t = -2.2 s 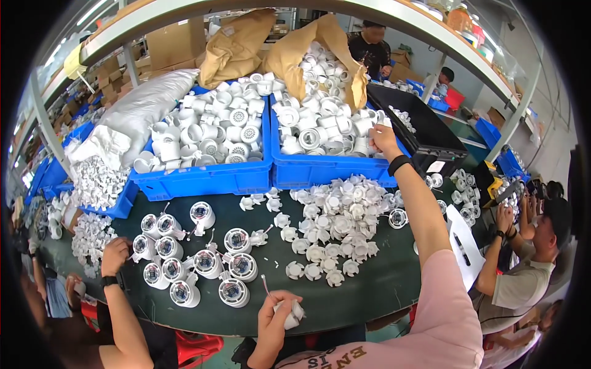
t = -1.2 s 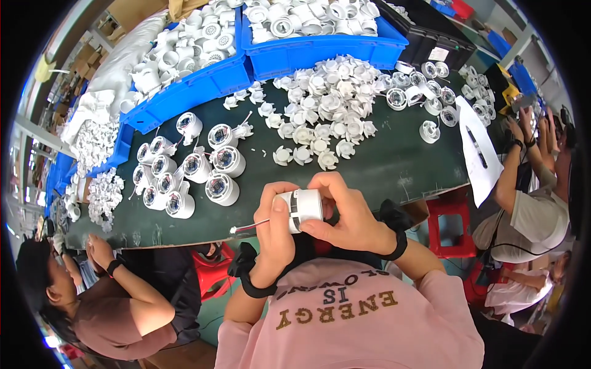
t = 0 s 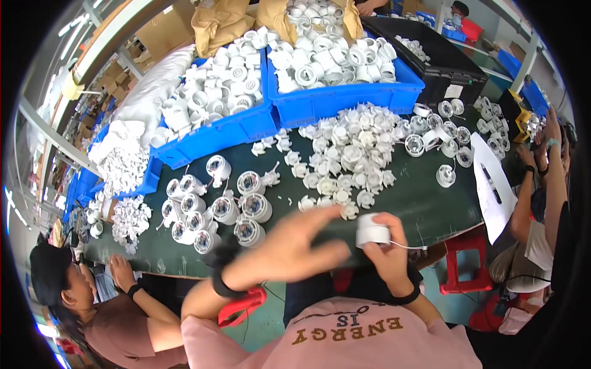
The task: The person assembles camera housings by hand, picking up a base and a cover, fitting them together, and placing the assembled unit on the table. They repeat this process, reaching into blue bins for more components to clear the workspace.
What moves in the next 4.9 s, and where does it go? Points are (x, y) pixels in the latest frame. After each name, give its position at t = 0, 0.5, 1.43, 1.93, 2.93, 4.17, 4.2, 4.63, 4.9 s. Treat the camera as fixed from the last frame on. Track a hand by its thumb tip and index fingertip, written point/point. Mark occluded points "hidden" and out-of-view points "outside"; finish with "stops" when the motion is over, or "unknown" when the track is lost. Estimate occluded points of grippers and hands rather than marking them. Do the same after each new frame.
white wired motor base: (372, 242) (384, 238) (344, 274) (343, 277) (257, 237) stops
white outer housing with bracket: hidden hidden (320, 270) (324, 277) (263, 239) stops
white wired motor base: (446, 175) (446, 175) (446, 175) (446, 175) (396, 169) (416, 185) (416, 185) (318, 241) (309, 260)
white plastic fan impeller: hidden hidden hidden hidden hidden (410, 190) (411, 190) (361, 236) (318, 269)
white plastic ring cover: hidden hidden hidden hidden hidden hidden hidden (292, 79) (304, 75)
left hand: (335, 238)/(331, 192) (246, 110)/(224, 106) (322, 272)/(323, 243) (334, 284)/(324, 249) (252, 235)/(247, 227) (299, 243)/(298, 234) (301, 243)/(301, 234) (302, 233)/(315, 216) (308, 257)/(310, 250)
right hand: (362, 245)/(374, 220) (372, 238)/(390, 212) (338, 295)/(344, 253) (334, 299)/(343, 256) (399, 172)/(405, 168) (416, 195)/(413, 173) (418, 193)/(415, 172) (325, 210)/(307, 194) (325, 79)/(312, 74)

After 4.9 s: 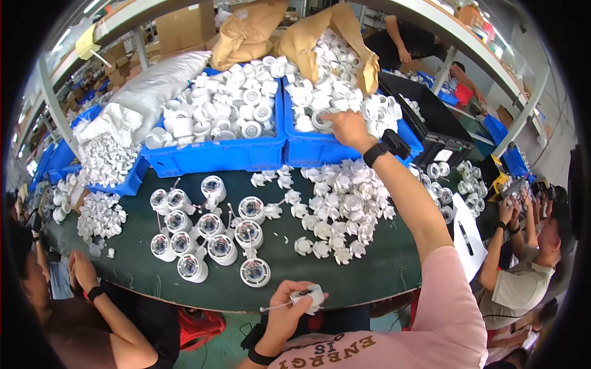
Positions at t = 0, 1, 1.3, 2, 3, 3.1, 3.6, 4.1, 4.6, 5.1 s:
white wired motor base: (307, 298) (332, 291) (324, 302) hidden (361, 309) (363, 309) (364, 314) (356, 315) (353, 291) (383, 281)
white plastic fan impeller: (314, 307) (316, 286) hidden hidden hidden hidden hidden hidden hidden hidden
white plastic ring cover: (322, 119) (354, 289) (341, 293) hidden (368, 308) (370, 308) (374, 326) (365, 327) (365, 295) (382, 272)
left hand: (307, 295)/(305, 289) (308, 278)/(310, 269) (276, 273)/(287, 267) (267, 273)/(268, 270) (321, 290)/(328, 286) (325, 292)/(331, 287) (365, 305)/(364, 296) (363, 307)/(362, 299) (340, 274)/(343, 271) (285, 181)/(279, 164)
right hand: (337, 126)/(325, 118) (333, 297)/(337, 267) (314, 300)/(320, 277) (263, 283)/(265, 275) (336, 325)/(346, 290) (337, 325)/(347, 290) (365, 332)/(370, 302) (362, 331)/(368, 301) (347, 299)/(356, 262) (355, 285)/(367, 266)

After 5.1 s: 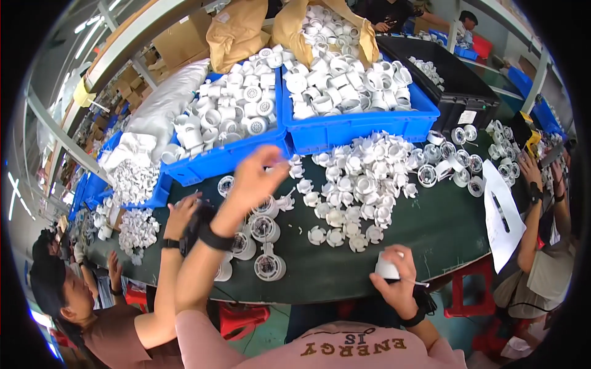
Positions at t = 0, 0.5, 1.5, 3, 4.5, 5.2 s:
white wired motor base: (389, 276) (384, 278) (360, 307) (275, 259) (279, 252) (279, 252)
white outer housing with bracket: hidden (226, 119) (338, 303) (280, 262) (282, 256) (282, 256)
white wired motor base: (427, 175) (427, 175) (427, 175) (416, 180) (417, 214) (317, 279)
left hand: (288, 173)/(280, 156) (240, 133)/(224, 123) (335, 294)/(340, 279) (275, 257)/(269, 251) (334, 291)/(337, 284) (327, 278)/(318, 271)
right hand: (372, 274)/(383, 253) (370, 279)/(390, 253) (349, 324)/(361, 287) (411, 188)/(414, 167) (435, 207)/(415, 202) (379, 144)/(372, 129)

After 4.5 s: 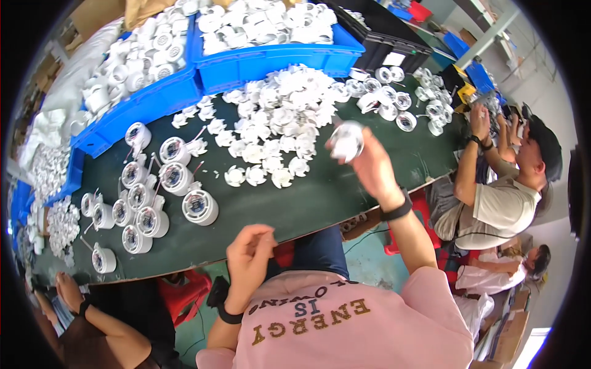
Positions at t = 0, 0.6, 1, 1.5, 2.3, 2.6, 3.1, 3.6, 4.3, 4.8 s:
white wired motor base: (346, 140) (232, 237) (234, 228) (239, 220) (241, 219) (242, 240) (263, 239) (273, 242) (282, 256) (316, 209)
white plastic fan impeller: hidden hidden hidden hidden (263, 226) (263, 234) (280, 234) hidden hidden hidden
white plastic ring cover: hidden hidden hidden hidden (243, 93) (241, 97) (293, 233) (294, 237) (299, 254) (311, 196)
left hand: (268, 233)/(270, 226) (257, 220)/(245, 215) (250, 210)/(235, 199) (262, 212)/(244, 200) (236, 216)/(251, 199) (228, 222)/(247, 213) (265, 224)/(269, 216) (259, 222)/(276, 218) (272, 247)/(280, 230) (303, 225)/(293, 173)
right hand: (367, 132)/(342, 129) (299, 76)/(292, 62) (305, 20)/(309, 11) unknown

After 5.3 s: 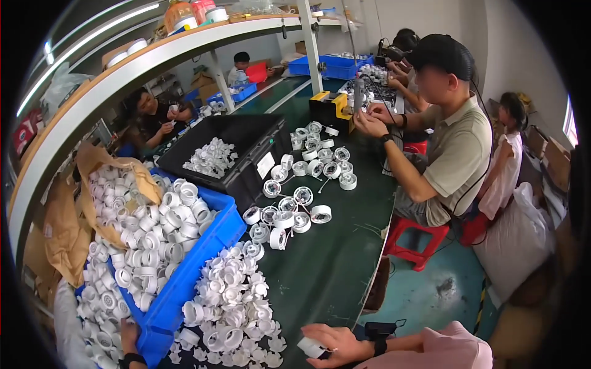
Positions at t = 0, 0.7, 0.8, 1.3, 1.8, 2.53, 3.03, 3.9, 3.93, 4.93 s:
white wired motor base: (320, 351) outside outside outside outside outside stops
white plastic ring cover: (310, 346) outside hidden hidden hidden hidden hidden hidden hidden hidden
white wired motor base: (253, 250) (253, 250) (253, 250) (253, 250) (253, 250) (256, 281) (311, 260) (305, 277) (305, 279) outside
white plastic fan impeller: hidden hidden hidden hidden hidden hidden (298, 306) (305, 291) (305, 292) outside
left hand: (135, 324)/(127, 319) outside outside outside outside outside (304, 312)/(288, 306) (327, 349)/(319, 346) (326, 353)/(318, 351) outside/(274, 366)
right hand: (311, 359)/(305, 334) outside/(286, 367) outside outside (304, 324)/(285, 309) (260, 299)/(249, 274) (307, 262)/(299, 260) (307, 286)/(292, 270) (307, 287)/(292, 271) outside

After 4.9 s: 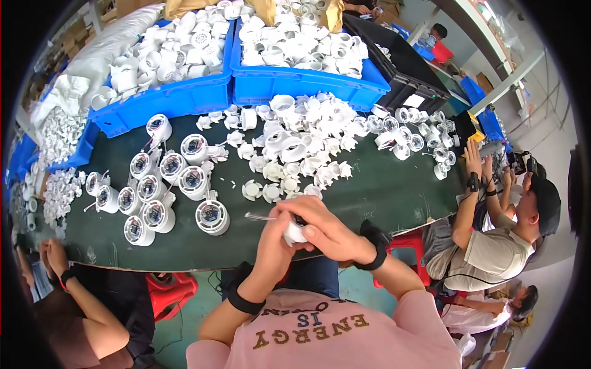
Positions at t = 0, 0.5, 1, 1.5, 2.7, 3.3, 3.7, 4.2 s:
white wired motor base: (295, 228) (268, 244) (291, 245) (312, 243) (270, 278) (336, 217) (344, 214) (340, 209)
white plastic fan impeller: (292, 239) (279, 247) (281, 237) (286, 234) hidden hidden hidden hidden
white plastic ring cover: (294, 149) (294, 166) (301, 212) (299, 226) (295, 252) (328, 198) (336, 208) (338, 203)
left hand: (280, 211)/(297, 204) (256, 222)/(270, 229) (258, 209)/(275, 216) (271, 214)/(281, 214) (276, 248)/(277, 228) (331, 248)/(310, 195) (175, 80)/(161, 74) (184, 83)/(179, 77)
right hand: (309, 221)/(292, 199) (305, 159)/(306, 151) (301, 233)/(289, 194) (300, 216)/(298, 208) (300, 246)/(292, 231) (317, 219)/(335, 180) (329, 226)/(344, 194) (329, 215)/(345, 188)

